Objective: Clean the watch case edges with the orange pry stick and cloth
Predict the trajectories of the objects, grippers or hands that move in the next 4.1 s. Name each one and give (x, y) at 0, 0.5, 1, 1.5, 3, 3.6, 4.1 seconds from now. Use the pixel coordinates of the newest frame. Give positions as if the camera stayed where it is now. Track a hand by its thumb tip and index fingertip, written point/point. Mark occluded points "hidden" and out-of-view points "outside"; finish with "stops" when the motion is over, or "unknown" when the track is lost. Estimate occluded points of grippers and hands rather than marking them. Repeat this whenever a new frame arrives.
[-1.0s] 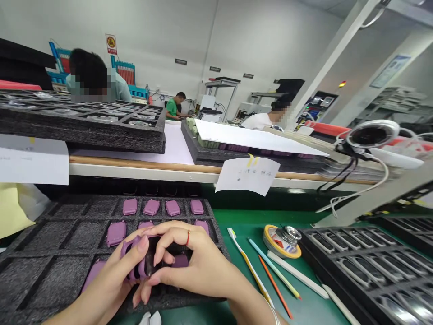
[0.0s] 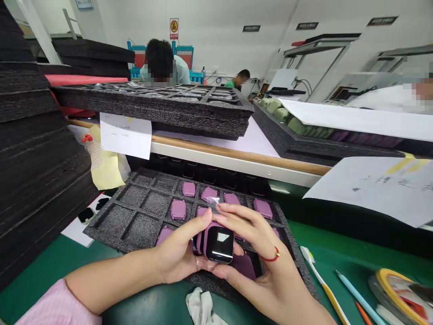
purple watch case: (219, 244) (218, 243) (216, 238) (218, 240) (222, 242) (217, 238) (233, 203)
purple watch case: (205, 242) (204, 242) (201, 238) (202, 239) (203, 236) (199, 233) (210, 247)
clear protective film: (213, 204) (237, 196) (215, 205) (243, 188) hidden hidden hidden
left hand: (213, 205)/(232, 246) (215, 205)/(234, 238) (210, 201)/(232, 243) (214, 208)/(228, 229) (217, 208)/(224, 233) (220, 214)/(225, 231) (236, 247)/(225, 251)
right hand: (213, 258)/(215, 218) (221, 262)/(228, 225) (209, 261)/(218, 213) (237, 240)/(266, 196) (211, 259)/(222, 220) (212, 251)/(216, 217) (224, 212)/(227, 187)

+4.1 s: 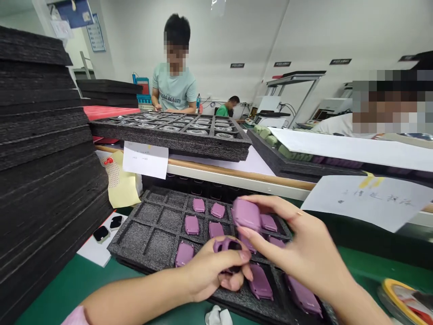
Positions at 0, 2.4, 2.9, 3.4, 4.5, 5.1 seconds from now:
purple watch case: (247, 215) (179, 198) stops
purple watch case: (231, 255) hidden hidden (212, 223) (211, 228) (211, 227)
purple watch case: (221, 249) hidden hidden hidden (198, 228) (197, 230)
right hand: (241, 223)/(241, 202) (206, 209)/(213, 211) unknown

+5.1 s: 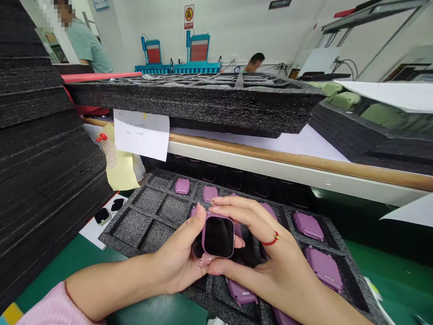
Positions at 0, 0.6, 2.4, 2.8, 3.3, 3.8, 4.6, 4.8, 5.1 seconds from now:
purple watch case: (219, 237) (218, 234) (218, 236) (219, 245) (218, 237) (193, 202) (173, 206) stops
purple watch case: (198, 238) (198, 238) (197, 239) (197, 233) (196, 234) outside (210, 236) stops
left hand: (205, 200)/(239, 244) (209, 203)/(233, 230) (206, 204)/(233, 227) (216, 213)/(226, 241) (206, 202)/(229, 232) (231, 278)/outside (203, 199)/(223, 239) (205, 198)/(220, 235) (205, 201)/(224, 235)
right hand: (207, 257)/(213, 213) (218, 249)/(210, 212) unknown

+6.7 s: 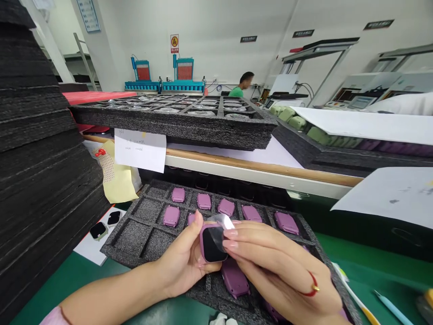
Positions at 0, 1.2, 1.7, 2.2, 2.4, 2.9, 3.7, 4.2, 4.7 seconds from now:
purple watch case: (214, 243) hidden hidden outside outside outside stops
right hand: (235, 248)/(226, 247) outside outside outside outside outside outside outside outside

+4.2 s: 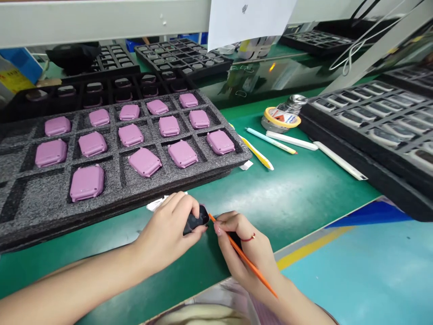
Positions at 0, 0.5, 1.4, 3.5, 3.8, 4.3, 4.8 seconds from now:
purple watch case: (197, 218) (197, 218) (197, 218) (127, 119) (123, 127) (124, 126) (129, 129)
orange pry stick: (244, 255) (245, 254) (267, 240) (249, 139) stops
clear protective film: hidden hidden hidden hidden (139, 91) (154, 49) (125, 121)
left hand: (197, 222)/(195, 220) (197, 222)/(196, 220) (198, 224)/(195, 219) (106, 94)/(141, 120) (96, 80)/(144, 115) (91, 64)/(149, 116) (105, 93)/(148, 124)
right hand: (223, 230)/(222, 241) (224, 229)/(222, 238) (235, 219)/(236, 228) (125, 85)/(100, 83) (142, 83)/(135, 67) (147, 59)/(157, 67) (138, 120)/(116, 83)

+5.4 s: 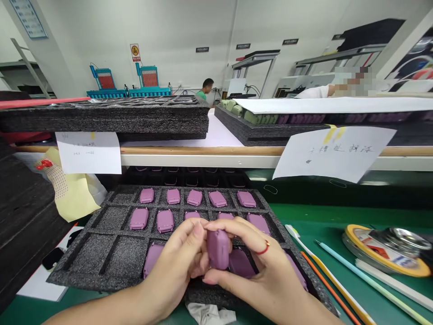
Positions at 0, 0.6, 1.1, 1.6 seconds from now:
purple watch case: (218, 248) (207, 256) (195, 287) (104, 221)
left hand: (207, 221)/(214, 236) (229, 252)/(213, 237) (204, 252)/(202, 252) (110, 207)/(114, 202)
right hand: (200, 275)/(205, 227) (203, 267)/(201, 231) (196, 291)/(192, 234) (200, 271)/(186, 238)

